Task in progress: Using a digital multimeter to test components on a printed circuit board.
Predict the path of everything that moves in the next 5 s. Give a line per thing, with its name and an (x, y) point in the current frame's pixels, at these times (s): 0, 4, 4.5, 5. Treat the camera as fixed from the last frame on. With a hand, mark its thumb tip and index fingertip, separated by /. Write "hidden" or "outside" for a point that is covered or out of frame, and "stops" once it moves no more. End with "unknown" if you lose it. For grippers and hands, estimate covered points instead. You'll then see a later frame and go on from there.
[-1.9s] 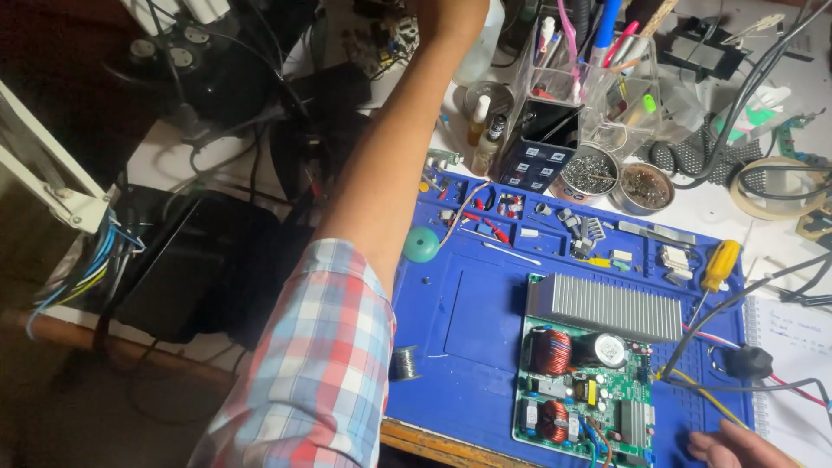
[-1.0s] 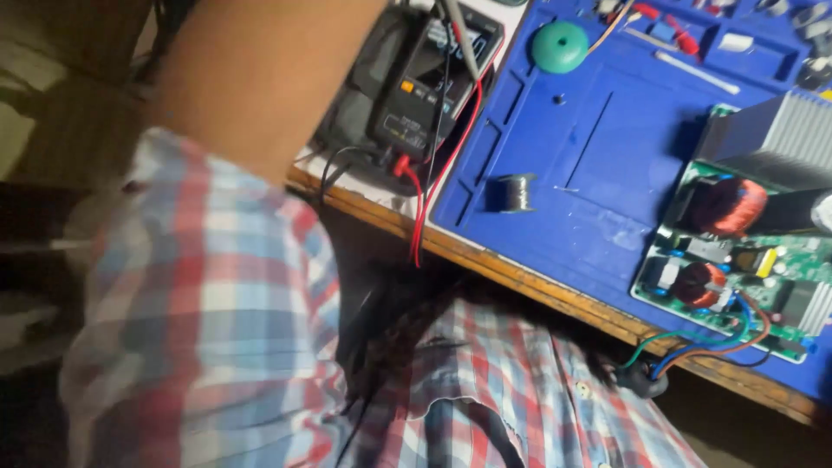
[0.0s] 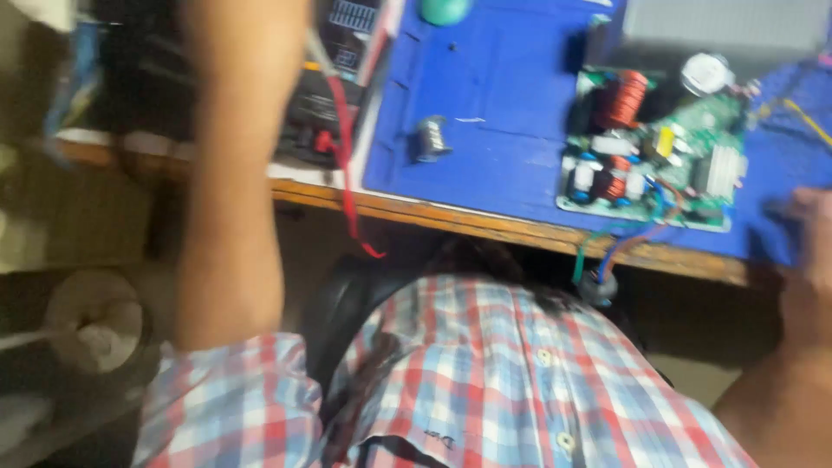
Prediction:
red and grey multimeter probe: (316, 49) (596, 285) (598, 292) (598, 293)
left hand: (324, 51)/(314, 23) (719, 148)/(704, 149) (710, 160)/(699, 150) (713, 156)/(700, 149)

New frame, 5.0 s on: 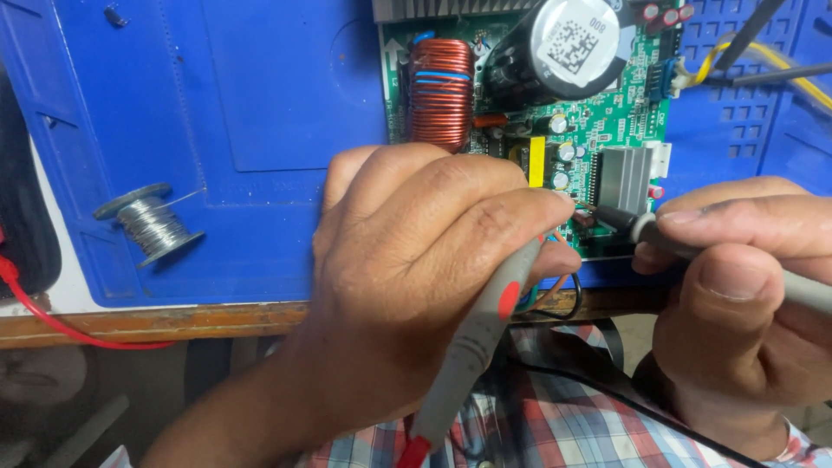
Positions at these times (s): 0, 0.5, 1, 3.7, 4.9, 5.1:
red and grey multimeter probe: (491, 315) (503, 314) (503, 316) hidden (584, 258) (512, 295)
black and grey multimeter probe: (741, 268) (735, 282) (736, 282) hidden hidden (808, 258)
left hand: (574, 242)/(555, 221) (572, 238)/(559, 221) (572, 238)/(561, 222) (544, 209)/(515, 234) (555, 237)/(567, 197) (585, 289)/(575, 236)
right hand: outside/(740, 226) (716, 267)/(663, 233) (718, 265)/(665, 232) unknown

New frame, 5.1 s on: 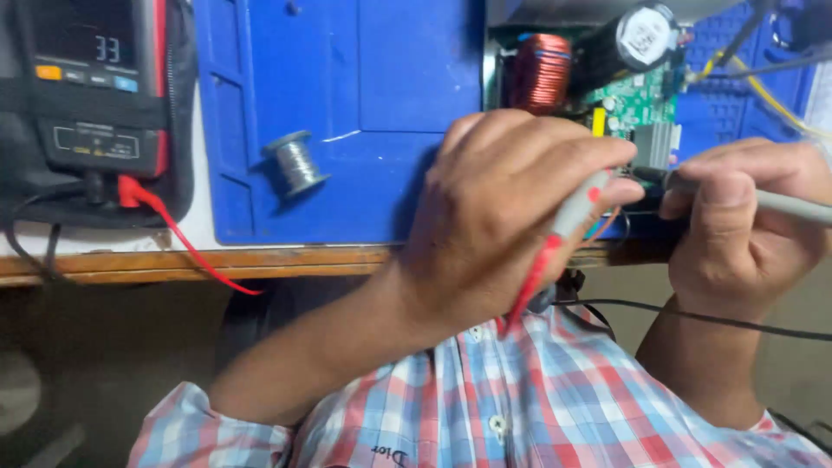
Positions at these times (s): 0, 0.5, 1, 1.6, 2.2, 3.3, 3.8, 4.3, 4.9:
red and grey multimeter probe: (581, 205) (533, 276) (500, 336) (506, 354) (518, 352) (518, 355) (518, 350) (512, 344) (526, 323)
black and grey multimeter probe: (761, 199) (777, 225) (779, 243) hidden hidden hidden hidden (747, 229) (723, 234)
coloured wire bundle with black ferrite ring: (542, 296) (542, 296) (542, 296) (552, 316) (563, 317) (564, 313) (562, 309) (554, 300) (574, 281)
left hand: (637, 190)/(628, 158) (602, 232)/(610, 201) (529, 321)/(528, 331) (557, 339)/(538, 328) (568, 338)/(548, 320) (567, 330)/(550, 312) (562, 327)/(548, 313) (541, 317)/(545, 317) (563, 338)/(560, 312)
right hand: (733, 167)/(703, 175) (743, 195)/(702, 184) (741, 215)/(674, 195) (791, 226)/(676, 208) (773, 239)/(671, 221) (727, 225)/(645, 216) (731, 235)/(673, 214) (724, 247)/(699, 204) (728, 267)/(679, 219)

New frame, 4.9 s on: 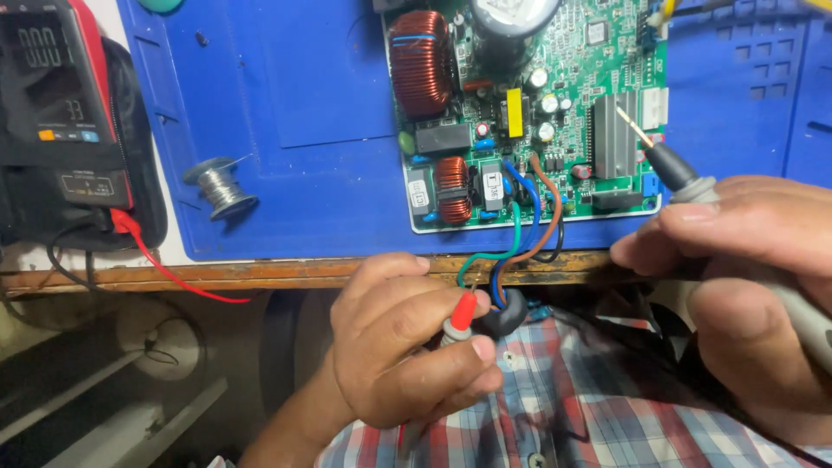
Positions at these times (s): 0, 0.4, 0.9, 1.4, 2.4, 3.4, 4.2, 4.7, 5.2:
red and grey multimeter probe: (442, 356) (461, 335) (481, 306) (490, 307) (476, 297) (469, 282) (472, 287) (472, 309) (470, 309)
black and grey multimeter probe: (741, 247) (718, 301) (647, 289) (678, 265) (663, 271) (687, 200) (664, 203) (753, 239) (707, 270)
coloured wire bundle with black ferrite ring: (504, 309) (508, 246) stops
left hand: (491, 377)/(485, 347) (513, 315)/(495, 288) (528, 273)/(532, 274) (528, 282)/(533, 280) (504, 283)/(511, 277) (501, 277)/(498, 280) (495, 282)/(509, 282) (507, 291)/(515, 286) (496, 284)/(511, 282)
right hand: (738, 300)/(682, 222) (669, 307)/(673, 323) (667, 350)/(585, 290) (667, 316)/(595, 239) (619, 298)/(600, 221) (703, 189)/(649, 200) (682, 187)/(624, 205) (760, 256)/(703, 229) (693, 266)/(630, 244)

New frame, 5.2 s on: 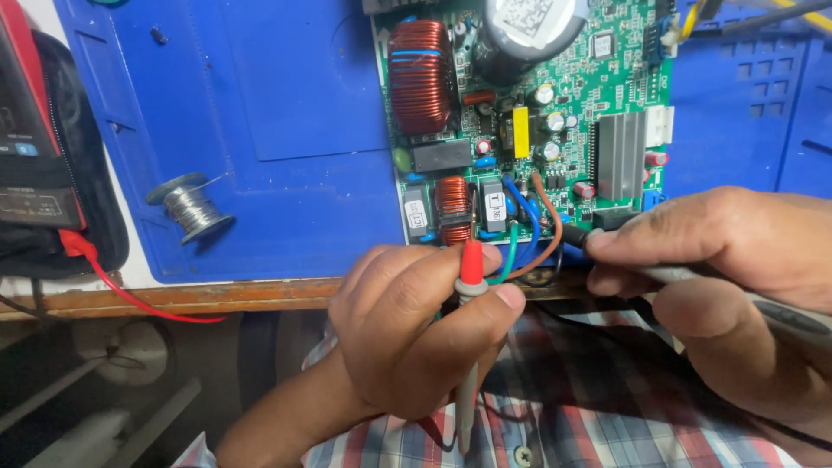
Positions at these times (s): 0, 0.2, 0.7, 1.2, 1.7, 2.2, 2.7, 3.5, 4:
red and grey multimeter probe: (469, 328) (467, 328) (466, 328) (463, 332) (429, 384) (474, 380) (473, 366) (476, 379) (464, 377)
black and grey multimeter probe: (709, 286) (706, 285) (726, 272) (705, 286) (701, 285) (744, 265) (725, 318) (715, 280) (706, 278)
coloured wire bundle with black ferrite ring: (512, 273) (512, 273) (512, 273) (512, 273) (512, 273) (482, 292) (484, 276) (483, 277) (474, 274)
left hand: (494, 300)/(511, 299) (490, 297)/(508, 296) (489, 304)/(508, 297) (485, 306)/(505, 303) (462, 356)/(452, 343) (504, 343)/(490, 321) (503, 308)/(486, 291) (508, 314)/(493, 294) (463, 302)/(486, 306)
right hand: (698, 285)/(628, 256) (711, 298)/(620, 253) (719, 284)/(657, 241) (698, 304)/(631, 264) (743, 304)/(629, 259) (748, 261)/(673, 249) (756, 349)/(648, 276) (706, 291)/(657, 255) (699, 291)/(646, 244)

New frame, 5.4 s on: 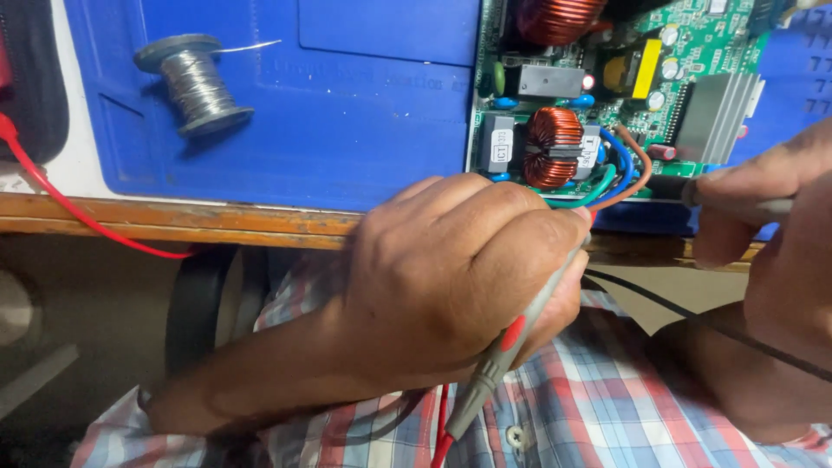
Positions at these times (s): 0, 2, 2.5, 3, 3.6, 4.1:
red and grey multimeter probe: (526, 319) (520, 306) (514, 311) (488, 346) (522, 304) (493, 293)
black and grey multimeter probe: (761, 208) hidden hidden (719, 303) (724, 339) (710, 338)
coloured wire bundle with black ferrite ring: (585, 205) (575, 222) (582, 228) (596, 239) (608, 206) (592, 214)
left hand: (565, 227)/(567, 237) (568, 277)/(561, 250) (558, 274)/(553, 257) (570, 286)/(567, 256) (581, 264)/(574, 232) (536, 278)/(519, 215)

